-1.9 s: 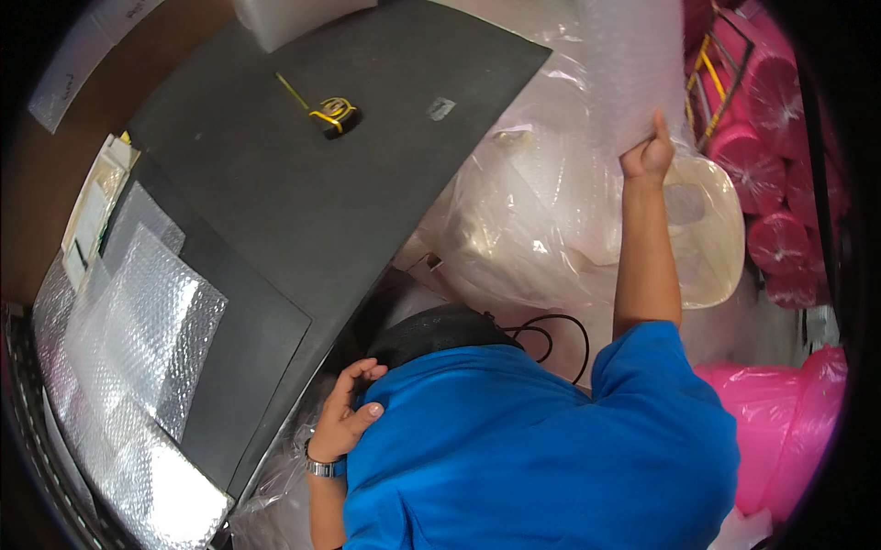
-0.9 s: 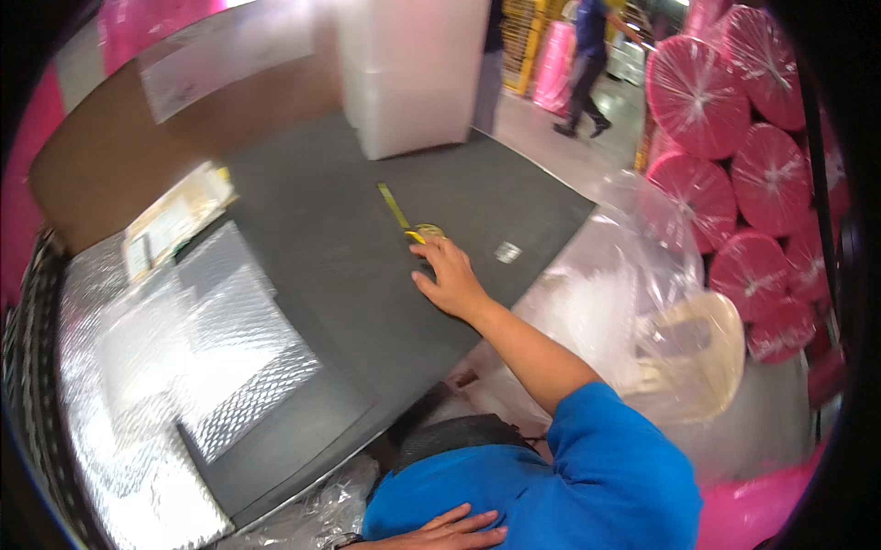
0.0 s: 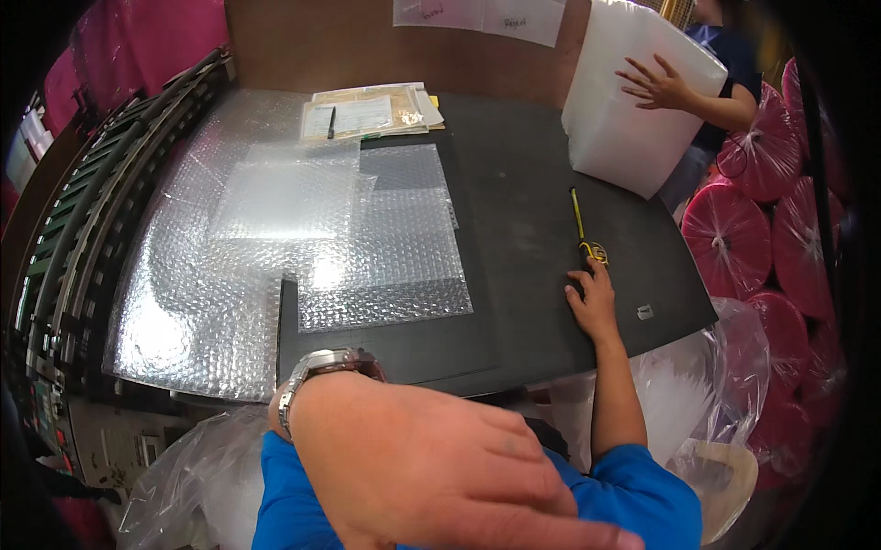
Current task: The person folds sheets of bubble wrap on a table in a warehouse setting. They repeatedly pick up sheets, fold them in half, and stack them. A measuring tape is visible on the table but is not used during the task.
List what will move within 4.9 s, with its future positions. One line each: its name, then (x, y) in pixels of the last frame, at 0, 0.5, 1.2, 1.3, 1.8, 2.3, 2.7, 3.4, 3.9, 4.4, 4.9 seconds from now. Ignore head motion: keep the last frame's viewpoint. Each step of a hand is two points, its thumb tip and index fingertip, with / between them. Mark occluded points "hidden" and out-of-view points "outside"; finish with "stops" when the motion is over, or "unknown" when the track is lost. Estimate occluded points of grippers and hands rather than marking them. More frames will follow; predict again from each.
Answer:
bunch of clear bubble wrap sheets: (344, 234) (344, 234) (344, 234) (329, 226) (356, 231) (381, 190) (408, 185) (417, 227) (437, 162) (424, 223) (459, 221)
left hand: outside/(568, 548) outside/(516, 523) (418, 513)/(538, 429) (422, 348)/(434, 221) (312, 217)/(275, 192) (303, 208)/(273, 183) (317, 234)/(291, 187) (361, 250)/(335, 203) (358, 250)/(254, 185) (396, 256)/(378, 206) (390, 263)/(370, 207)
right hand: (571, 291)/(575, 276) (511, 247)/(524, 224) (425, 225)/(445, 194) (426, 223)/(446, 193) (412, 204)/(447, 178) (467, 199)/(486, 140) (498, 228)/(502, 182) (498, 250)/(496, 196) (535, 186)/(525, 101) (449, 219)/(387, 135) (540, 203)/(529, 184)

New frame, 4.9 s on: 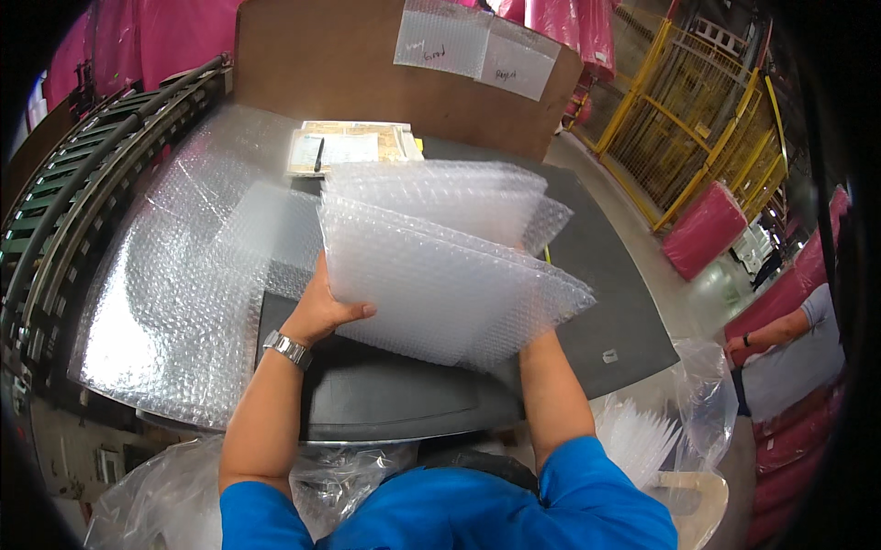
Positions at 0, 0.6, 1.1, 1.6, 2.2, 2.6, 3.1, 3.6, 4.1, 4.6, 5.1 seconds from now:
bunch of clear bubble wrap sheets: (440, 268) (483, 234) (510, 231) (522, 250) (473, 293) (443, 278) (472, 281) (503, 258) (345, 208) (120, 225) (148, 232)
single clear bubble wrap sheet: hidden hidden hidden (305, 194) hidden (241, 547) hidden hidden hidden hidden hidden
left hand: (372, 305)/(354, 246) (373, 296)/(346, 251) (372, 292)/(322, 246) (289, 249)/(245, 231) outside/(151, 548) outside (181, 452)/(138, 406) (386, 358)/(326, 296) (304, 311)/(257, 294) (133, 355)/(90, 359) (160, 374)/(125, 363)
right hand: (517, 254)/(505, 235) (493, 275)/(492, 239) (488, 256)/(486, 240) (504, 253)/(505, 237) (529, 262)/(520, 249) (532, 254)/(513, 243) (495, 230)/(493, 208) (475, 245)/(474, 227) (460, 253)/(453, 226) (427, 269)/(427, 248) (436, 266)/(433, 246)

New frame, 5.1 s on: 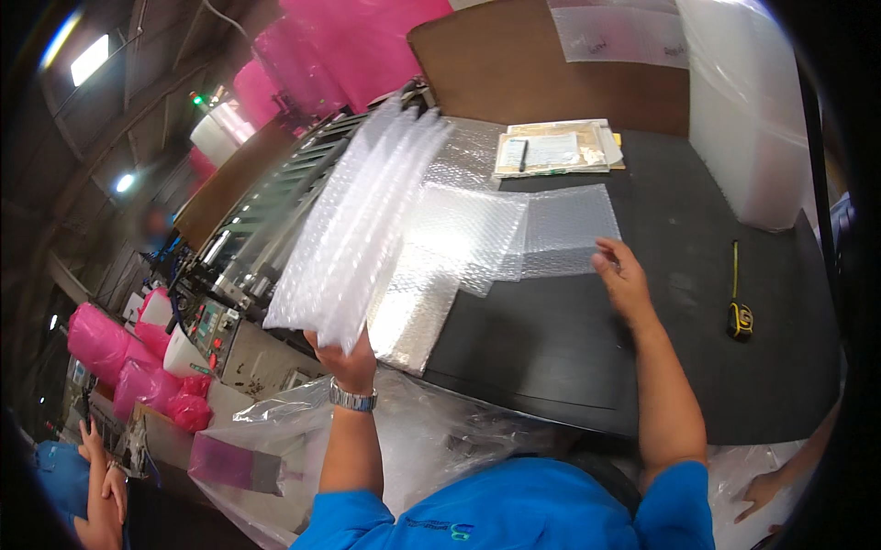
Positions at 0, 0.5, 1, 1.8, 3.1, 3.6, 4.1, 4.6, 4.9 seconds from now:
bunch of clear bubble wrap sheets: (355, 227) (455, 288) (514, 245) (517, 303) (383, 188) (401, 193) (534, 268) (782, 395) hidden
single clear bubble wrap sheet: hidden (482, 310) (410, 158) (341, 448) hidden hidden hidden hidden hidden
left hand: (352, 318)/(327, 306) (421, 356)/(416, 346) (473, 311)/(452, 293) (461, 334)/(460, 319) (359, 242)/(379, 230) (376, 247)/(395, 237) (486, 335)/(492, 313) (522, 359)/(525, 338) (523, 359)/(529, 340)
right hand: (594, 259)/(597, 241) (533, 253)/(529, 244) (559, 5)/(539, 13) (524, 298)/(545, 243) (593, 286)/(595, 271) (591, 287)/(592, 274) (585, 344)/(573, 297) unknown

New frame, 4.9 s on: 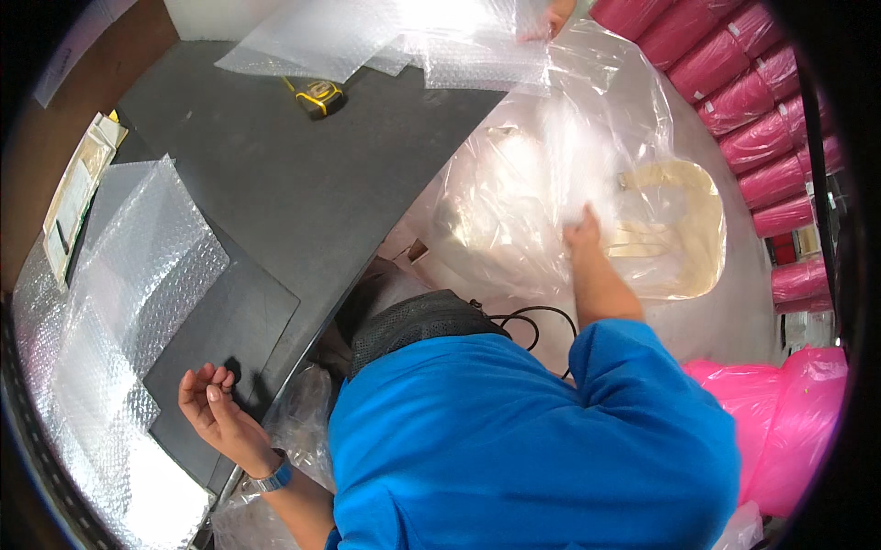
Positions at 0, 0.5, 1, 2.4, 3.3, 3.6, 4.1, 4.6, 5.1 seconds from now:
bunch of clear bubble wrap sheets: (575, 158) (506, 198) hidden hidden hidden hidden hidden hidden hidden
bunch of clear bubble wrap sheets: (138, 282) (138, 282) (159, 266) (92, 237) (155, 240) (127, 259) (162, 264) (85, 321) (74, 503)
left hand: (206, 390)/(191, 370) (222, 390)/(202, 372) (234, 384)/(213, 369) (73, 397)/(42, 385) (136, 375)/(89, 388) (121, 401)/(37, 404) (189, 403)/(135, 384) (118, 439)/(102, 449) unknown
right hand: (590, 196)/(581, 197) (561, 101)/(581, 94) (165, 201)/(176, 162) (90, 240)/(82, 106) (169, 220)/(151, 167) (89, 306)/(15, 259) (183, 196)/(150, 176) (138, 246)/(125, 204) (196, 294)/(172, 266)

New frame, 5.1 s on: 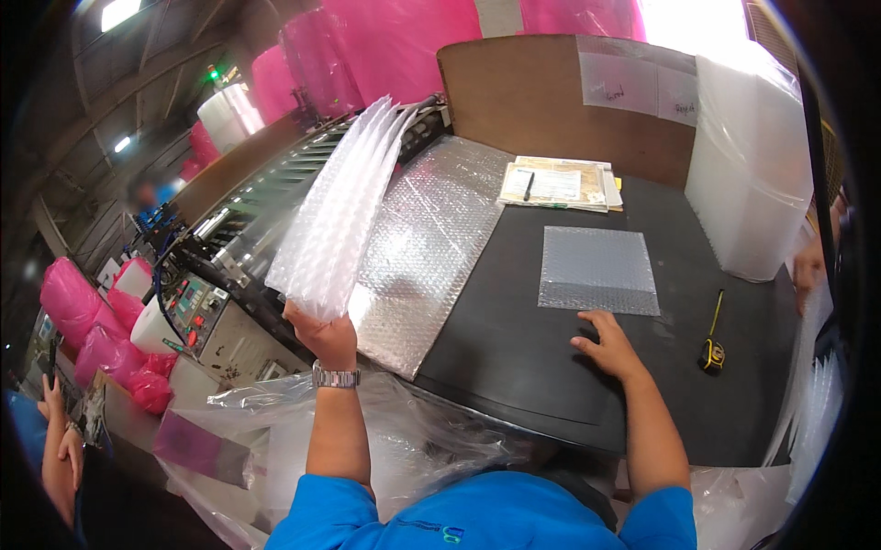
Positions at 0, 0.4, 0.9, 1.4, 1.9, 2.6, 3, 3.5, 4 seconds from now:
bunch of clear bubble wrap sheets: (341, 213) (327, 221) (326, 222) (317, 233) (320, 229) (336, 238) (394, 232) (410, 240) (464, 287)
left hand: (336, 290)/(297, 283) (327, 294)/(284, 288) (333, 290)/(288, 284) (295, 289)/(311, 273) (291, 292)/(316, 275) (312, 291)/(325, 278) (385, 303)/(365, 295) (389, 316)/(358, 301) (406, 341)/(398, 324)
right hand: (575, 343)/(582, 315) (576, 347)/(582, 320) (576, 348)/(580, 323) (576, 350)/(581, 323) (577, 351)/(580, 324) (576, 352)/(581, 326) (579, 352)/(582, 326) (576, 352)/(581, 326) (598, 316)/(601, 294)

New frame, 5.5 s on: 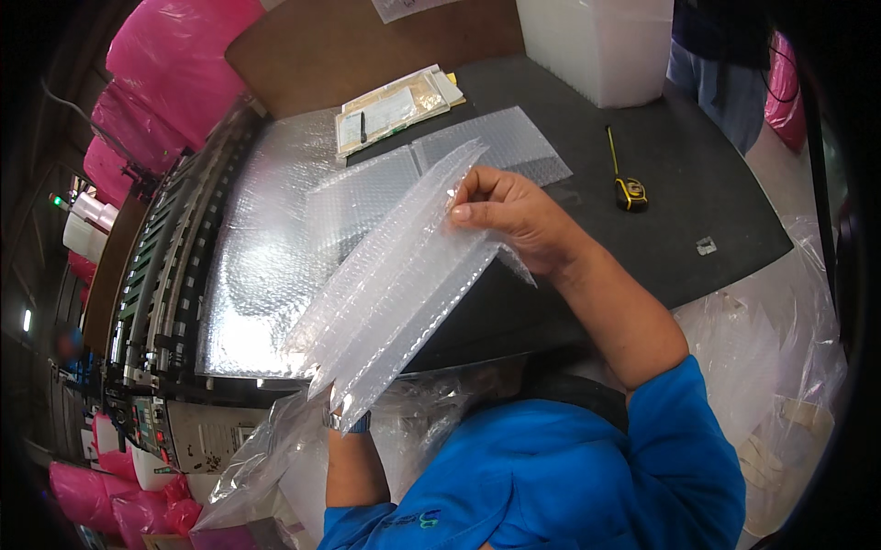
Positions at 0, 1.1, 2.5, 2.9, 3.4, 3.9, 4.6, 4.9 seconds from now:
bunch of clear bubble wrap sheets: (399, 282) (412, 296) (364, 252) (489, 238) (837, 304) (755, 378) (744, 350) (744, 350)
single clear bubble wrap sheet: (392, 241) (391, 223) (278, 488) hidden hidden hidden hidden hidden
left hand: (355, 351)/(345, 340) (365, 354)/(361, 335) (368, 301)/(363, 296) (445, 333)/(441, 293) (517, 453)/(556, 417) (465, 523)/(522, 510) (478, 513)/(586, 512) (471, 481)/(572, 468)
right hand: (459, 215)/(454, 205) (477, 175)/(469, 158) (394, 382)/(377, 306) (570, 299)/(571, 259) (833, 358)/(830, 344) (768, 386)/(789, 402) (665, 256)/(677, 240) (668, 259)/(679, 244)

